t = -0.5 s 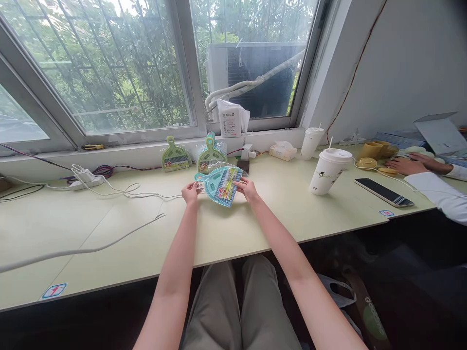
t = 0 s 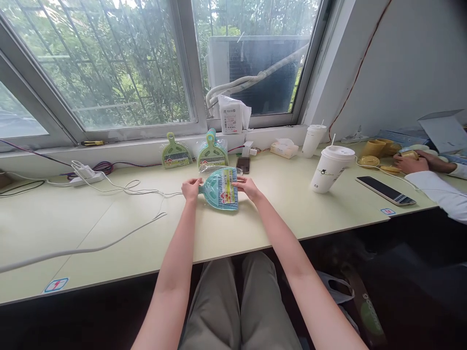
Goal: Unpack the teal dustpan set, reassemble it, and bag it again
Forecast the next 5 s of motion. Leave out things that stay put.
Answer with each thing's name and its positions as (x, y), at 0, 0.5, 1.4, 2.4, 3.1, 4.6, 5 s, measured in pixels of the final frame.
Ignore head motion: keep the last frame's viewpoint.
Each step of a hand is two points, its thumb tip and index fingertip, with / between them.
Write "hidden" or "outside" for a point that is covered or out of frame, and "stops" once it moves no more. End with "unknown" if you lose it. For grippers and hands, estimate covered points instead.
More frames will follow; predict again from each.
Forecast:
teal dustpan: (220, 190) (235, 176) (224, 175) hidden (220, 210) (243, 198) (243, 199)
small teal brush: (218, 188) (232, 174) (217, 179) hidden (251, 200) (239, 198) (241, 198)
colorful label card: (228, 188) (241, 178) (233, 187) (291, 170) stops
clear plastic bag: (207, 181) (159, 174) (161, 191) stops
left hand: (201, 179)/(201, 182) (167, 184)/(150, 181) (207, 175)/(211, 174) unknown
right hand: (231, 184)/(231, 178) (246, 176)/(249, 173) (236, 186)/(237, 189) unknown

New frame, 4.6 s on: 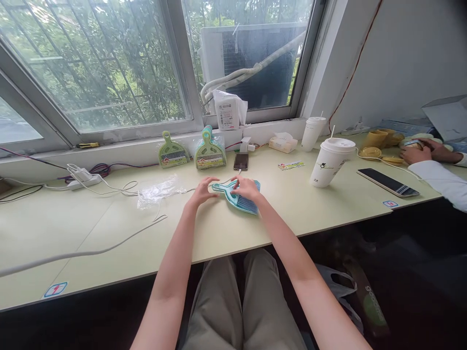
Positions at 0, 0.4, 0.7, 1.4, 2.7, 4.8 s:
teal dustpan: (241, 195) (241, 197) (239, 193) (214, 176) (222, 174) (214, 175)
small teal brush: (237, 195) (239, 196) (237, 191) (213, 176) (219, 172) (211, 173)
colorful label card: (290, 165) (290, 165) (290, 165) (290, 165) (228, 174) (220, 177)
left hand: (221, 194)/(221, 182) (217, 193)/(222, 193) (220, 184)/(220, 176) (209, 178)/(208, 177) (220, 180)/(216, 177) (214, 184)/(208, 174)
right hand: (231, 192)/(231, 183) (231, 194)/(230, 183) (231, 186)/(233, 179) (271, 171)/(275, 169) (223, 184)/(220, 182) unknown

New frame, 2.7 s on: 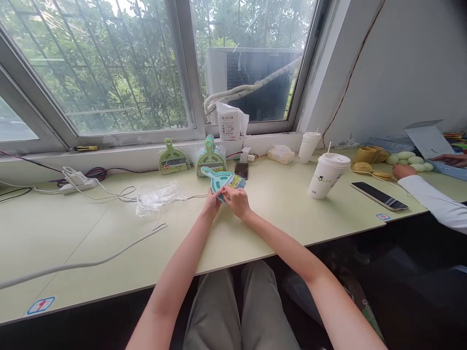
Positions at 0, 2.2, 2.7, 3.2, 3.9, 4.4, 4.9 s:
teal dustpan: (225, 183) (216, 183) (214, 180) (217, 185) (224, 181) (227, 181) (225, 189)
small teal brush: (221, 181) (213, 181) (211, 178) (215, 182) (222, 178) (225, 178) (222, 187)
colorful label card: (232, 184) (223, 186) (221, 183) (227, 189) (231, 185) (234, 185) (232, 190)
clear plastic bag: (158, 199) (158, 199) (158, 199) (158, 199) (158, 199) (185, 193) (187, 193)
left hand: (223, 188)/(218, 186) (216, 192)/(210, 182) (213, 190)/(207, 179) (217, 195)/(210, 181) (191, 198)/(189, 193) (181, 195)/(189, 195) (199, 199)/(202, 198)

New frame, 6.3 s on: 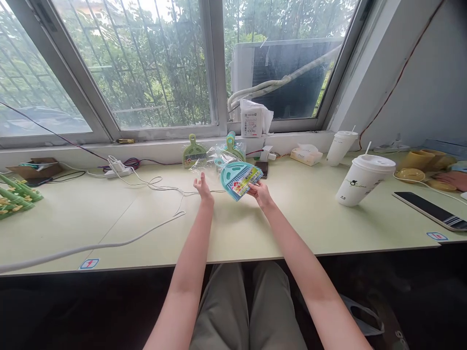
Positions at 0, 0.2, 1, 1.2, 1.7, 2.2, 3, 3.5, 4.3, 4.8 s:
teal dustpan: (238, 179) (237, 179) (243, 172) (243, 172) (245, 169) (248, 170) (239, 175) (232, 181) stops
small teal brush: (236, 176) (235, 176) (241, 169) (241, 169) (243, 166) (246, 167) (236, 172) (230, 178) stops
colorful label card: (244, 182) (243, 182) (248, 179) (248, 179) (250, 176) (253, 177) (247, 178) (245, 179) (243, 183) (243, 183)
clear plastic bag: (214, 161) (216, 165) (230, 166) (230, 166) (235, 163) (236, 161) (233, 173) (230, 181) stops
left hand: (203, 173)/(198, 175) (216, 174)/(214, 171) (234, 176)/(236, 173) (235, 176)/(238, 174) (235, 177)/(242, 178) (231, 173)/(215, 166) (240, 189)/(246, 189) (241, 188)/(248, 178) (237, 188)/(241, 176) (238, 188)/(240, 173)
right hand: (247, 183)/(249, 180) (246, 183)/(249, 179) (249, 180)/(253, 178) (250, 180)/(253, 177) (252, 179)/(255, 175) (255, 179)/(258, 174) (245, 184)/(248, 181) (240, 188)/(243, 182) stops

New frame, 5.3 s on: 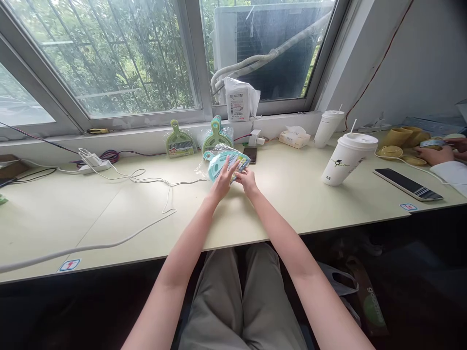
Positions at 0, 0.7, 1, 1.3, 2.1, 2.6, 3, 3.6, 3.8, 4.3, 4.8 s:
teal dustpan: (226, 163) (234, 155) (232, 158) (230, 156) (230, 158) (231, 159) (230, 159) (219, 164) (218, 165) (227, 173) (232, 167)
small teal brush: (224, 160) (232, 152) (231, 155) (229, 153) (228, 156) (230, 157) (228, 157) (217, 162) (217, 163) (225, 171) (231, 164)
colorful label card: (238, 164) (239, 164) (237, 165) (236, 165) (234, 167) (236, 167) (234, 168) (224, 169) (223, 169) (228, 177) (235, 176)
clear plastic bag: (220, 162) (229, 153) (228, 156) (226, 155) (227, 160) (229, 162) (228, 162) (219, 165) (218, 166) (227, 174) (232, 169)
left hand: (231, 177)/(239, 162) (226, 165)/(227, 163) (229, 170)/(225, 164) (227, 168)/(223, 161) (224, 169)/(220, 165) (226, 169)/(222, 164) (226, 170)/(220, 165) (214, 171)/(210, 166) (213, 172)/(213, 169) (215, 170)/(222, 173) (223, 181)/(225, 173)
right hand: (233, 172)/(236, 167) (240, 165)/(244, 162) (238, 167)/(241, 164) (235, 169)/(239, 163) (232, 173)/(238, 165) (234, 172)/(240, 166) (237, 170)/(240, 167) (250, 167)/(249, 160) (241, 172)/(238, 164) (242, 170)/(241, 172) (246, 168)/(247, 164)

